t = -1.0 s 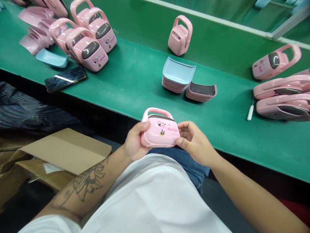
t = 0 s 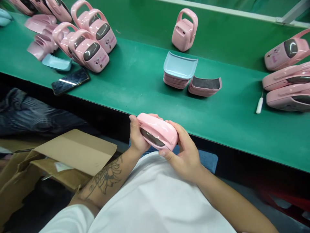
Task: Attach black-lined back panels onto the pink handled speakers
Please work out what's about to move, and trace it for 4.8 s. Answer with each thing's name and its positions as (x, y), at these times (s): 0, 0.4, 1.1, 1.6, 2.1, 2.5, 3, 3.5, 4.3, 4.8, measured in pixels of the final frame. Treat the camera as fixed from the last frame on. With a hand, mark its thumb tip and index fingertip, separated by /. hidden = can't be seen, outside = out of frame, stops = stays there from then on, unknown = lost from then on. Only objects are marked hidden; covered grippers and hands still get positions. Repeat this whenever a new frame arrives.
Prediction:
pink handled speaker: (157, 132) (160, 126) (173, 123) (230, 87) (254, 34) (288, 25) stops
pink handled speaker: (184, 31) (184, 31) (184, 31) (184, 31) (184, 31) (184, 31) outside outside (197, 80) (199, 98)
black-lined pink back panel: (206, 83) (206, 83) (206, 83) (206, 83) (208, 84) (233, 72) (248, 89) (249, 93) (193, 107) (195, 116)
left hand: (128, 110)/(156, 118) (134, 106)/(155, 112) (144, 103)/(165, 108) (205, 95)/(206, 77) (204, 91)/(201, 94) (227, 76)/(221, 82) (227, 34)/(220, 20) (223, 1)/outside (193, 117)/(183, 78) (201, 122)/(188, 86)
right hand: (159, 151)/(167, 122) (161, 149)/(176, 116) (172, 133)/(184, 110) (232, 91)/(228, 86) (255, 25)/(263, 25) (288, 42)/(273, 49) (277, 86)/(248, 76) (279, 91)/(250, 80) (190, 118)/(199, 94) (181, 129)/(196, 102)

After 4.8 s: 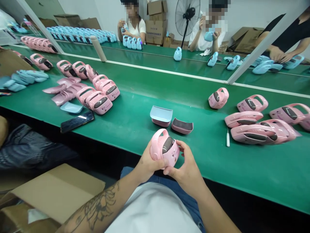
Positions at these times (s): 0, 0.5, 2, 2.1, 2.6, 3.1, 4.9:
pink handled speaker: (163, 148) (165, 152) (168, 152) (168, 151) (166, 150) (164, 149) (159, 152)
black-lined pink back panel: (172, 154) (172, 159) (170, 158) (169, 156) (167, 152) (166, 150) (154, 164)
left hand: (171, 162)/(166, 132) (172, 169)/(167, 137) (167, 149)/(173, 145) (166, 147)/(172, 143) (161, 142)/(167, 142) (160, 139)/(167, 139) unknown
right hand: (162, 166)/(175, 142) (163, 175)/(174, 147) (170, 167)/(166, 153) (169, 166)/(166, 152) (171, 164)/(168, 144) (166, 160)/(167, 144) (159, 171)/(166, 146)

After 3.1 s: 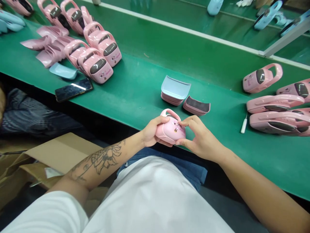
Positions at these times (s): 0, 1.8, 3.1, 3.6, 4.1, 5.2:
pink handled speaker: (170, 128) (166, 132) (182, 132) (184, 131) (188, 127) (195, 144)
black-lined pink back panel: (175, 130) (163, 144) hidden hidden hidden hidden
right hand: (175, 141)/(178, 124) (170, 153)/(176, 127) (184, 140)/(194, 119) (187, 143)/(196, 119) (202, 136)/(202, 118) (181, 155)/(199, 137)

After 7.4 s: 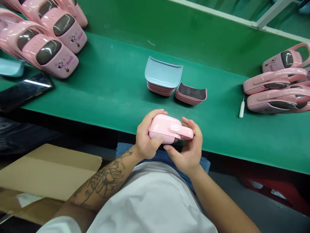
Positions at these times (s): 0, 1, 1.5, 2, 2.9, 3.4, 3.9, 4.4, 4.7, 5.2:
pink handled speaker: (169, 129) (142, 151) hidden hidden (241, 41) stops
pink handled speaker: (76, 11) (76, 11) (76, 11) (76, 11) (76, 11) (76, 11) (78, 11) (88, 32) (125, 115) (153, 128)
black-lined pink back panel: (192, 93) (192, 93) (192, 93) (192, 93) (193, 92) (199, 121) (193, 121) (188, 121) (177, 130) (165, 138)
left hand: (162, 136)/(163, 112) (113, 139)/(147, 130) (145, 97)/(159, 83) (125, 90)/(129, 88) (191, 101)/(193, 103) (191, 140)/(206, 117) outside outside (108, 121)/(118, 106) (160, 158)/(152, 122)
right hand: (164, 145)/(188, 120) (145, 151)/(155, 133) unknown

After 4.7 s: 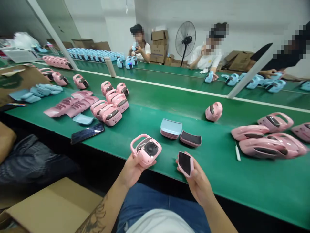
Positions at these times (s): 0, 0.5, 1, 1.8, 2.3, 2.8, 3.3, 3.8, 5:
pink handled speaker: (146, 150) (165, 162) (163, 163) (163, 157) (167, 157) (168, 153) (163, 156) (158, 156) (169, 163)
black-lined pink back panel: (185, 164) (177, 169) (174, 170) (170, 165) (174, 162) (175, 159) (166, 159) (162, 166) hidden
left hand: (143, 151)/(146, 143) (174, 182)/(167, 156) (173, 180)/(165, 152) (168, 157)/(167, 147) (173, 152)/(169, 147) (174, 156)/(168, 145) (159, 152)/(164, 146) (154, 149)/(160, 147) (169, 176)/(169, 148)
right hand: (193, 165)/(184, 154) (171, 181)/(178, 157) (167, 181)/(176, 157) (172, 178)/(175, 153) (173, 169)/(171, 153) (172, 167)/(173, 152) (179, 160)/(167, 163) (165, 173)/(171, 149) (170, 176)/(176, 152)

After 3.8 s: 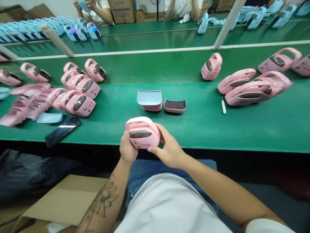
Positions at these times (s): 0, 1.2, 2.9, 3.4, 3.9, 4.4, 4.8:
pink handled speaker: (142, 133) (152, 136) hidden (197, 63) stops
pink handled speaker: (95, 70) (95, 70) (95, 70) (95, 70) (95, 70) (101, 65) (99, 98)
black-lined pink back panel: (175, 104) (175, 104) (175, 104) (184, 100) (173, 126) (166, 125) (166, 127)
left hand: (129, 128)/(139, 125) (152, 149)/(147, 123) (176, 111)/(174, 114) (179, 107)/(178, 112) (135, 103)/(135, 96) (103, 61)/(103, 63) (96, 101)/(107, 96)

